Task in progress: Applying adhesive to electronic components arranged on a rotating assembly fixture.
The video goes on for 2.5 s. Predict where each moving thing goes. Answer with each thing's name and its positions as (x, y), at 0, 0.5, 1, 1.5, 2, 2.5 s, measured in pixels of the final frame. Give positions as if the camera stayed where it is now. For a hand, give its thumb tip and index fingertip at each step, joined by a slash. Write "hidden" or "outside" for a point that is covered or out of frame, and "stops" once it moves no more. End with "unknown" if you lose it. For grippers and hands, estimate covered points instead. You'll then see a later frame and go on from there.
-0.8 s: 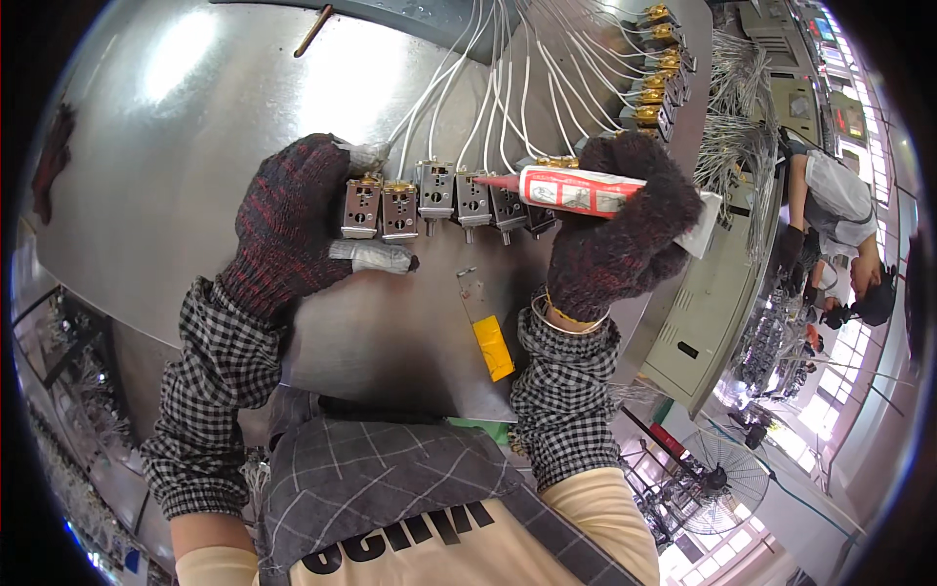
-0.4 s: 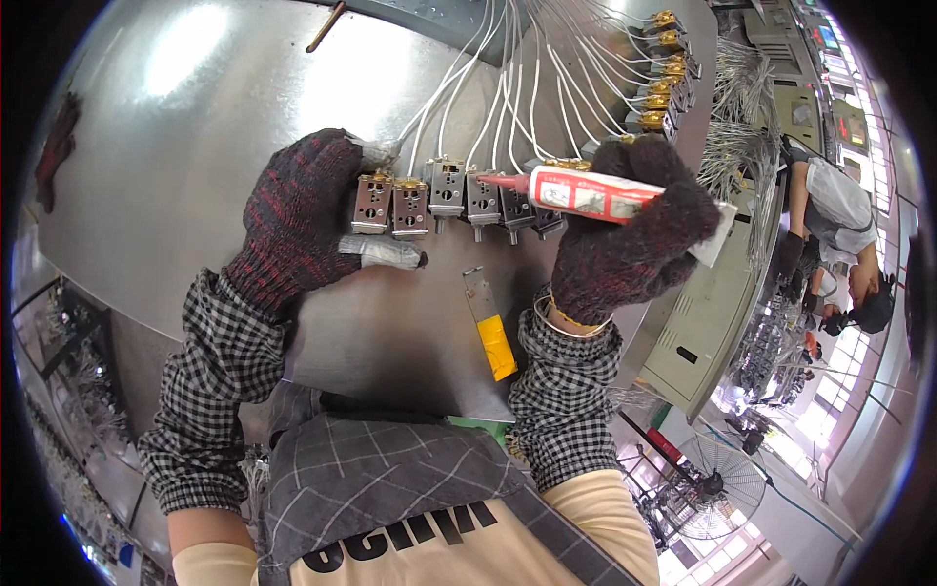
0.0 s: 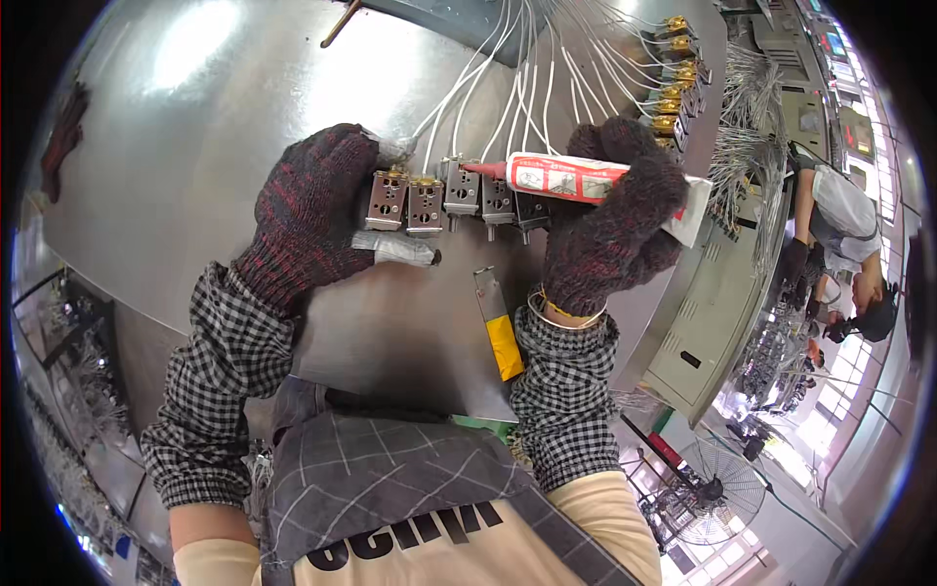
red and white adhesive tube: (583, 180) (548, 198) (529, 190) (465, 253) (135, 207) (50, 178)
left hand: (411, 249)/(390, 142) (400, 248)/(387, 133) (411, 246)/(390, 131) (420, 236)/(391, 135) (139, 186)/(168, 158) unknown
right hand: (664, 180)/(633, 134) (642, 189)/(594, 134) (647, 197)/(611, 140) (473, 255)/(530, 185) (308, 289)/(272, 213) outside

